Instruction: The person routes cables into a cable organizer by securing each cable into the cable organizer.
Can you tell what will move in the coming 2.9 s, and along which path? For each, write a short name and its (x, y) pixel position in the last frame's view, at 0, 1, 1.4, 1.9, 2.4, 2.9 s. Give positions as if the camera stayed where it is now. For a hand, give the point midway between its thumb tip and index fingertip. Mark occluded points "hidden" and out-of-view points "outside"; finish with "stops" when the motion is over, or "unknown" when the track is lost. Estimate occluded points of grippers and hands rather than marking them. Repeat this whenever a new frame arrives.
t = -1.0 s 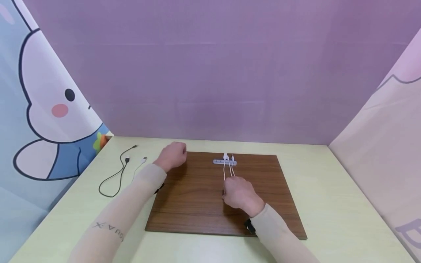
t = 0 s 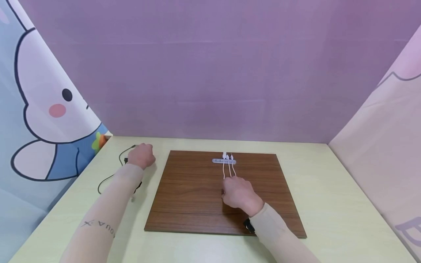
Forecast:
short white USB cable: hidden hidden hidden (144, 201) (163, 188) (182, 175)
left hand: (148, 154) (145, 160) (157, 160) (171, 156) (190, 155) (205, 153)
right hand: (224, 197) (223, 198) (223, 197) (223, 198) (222, 195) (215, 188)

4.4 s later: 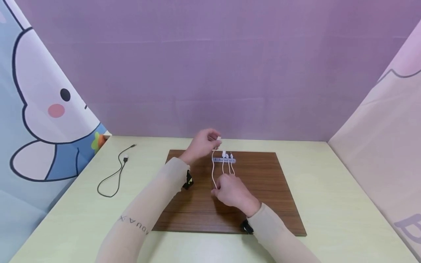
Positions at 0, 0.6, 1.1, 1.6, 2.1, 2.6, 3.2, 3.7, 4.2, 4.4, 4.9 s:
left hand: (220, 140) (219, 144) (221, 148) (220, 150) (220, 152) (219, 153) (211, 156) (197, 156) (176, 156) (164, 153) (136, 155)

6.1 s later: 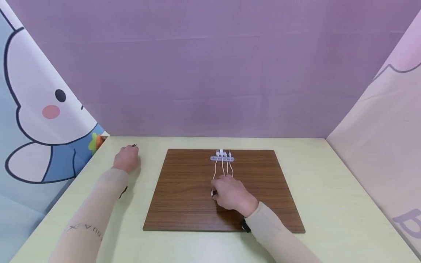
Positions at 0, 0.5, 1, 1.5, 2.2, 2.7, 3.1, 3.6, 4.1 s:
black USB cable: (134, 145) (123, 155) (146, 184) (155, 196) (181, 199) (189, 195) (190, 195) (194, 191) (197, 194)
left hand: (133, 155) (149, 157) (166, 156) (179, 155) (199, 147) (206, 142) (209, 143) (214, 143) (216, 149)
right hand: (213, 197) (213, 197) (212, 198) (208, 190) (193, 186) (199, 184) (203, 185) (207, 188) (211, 189)

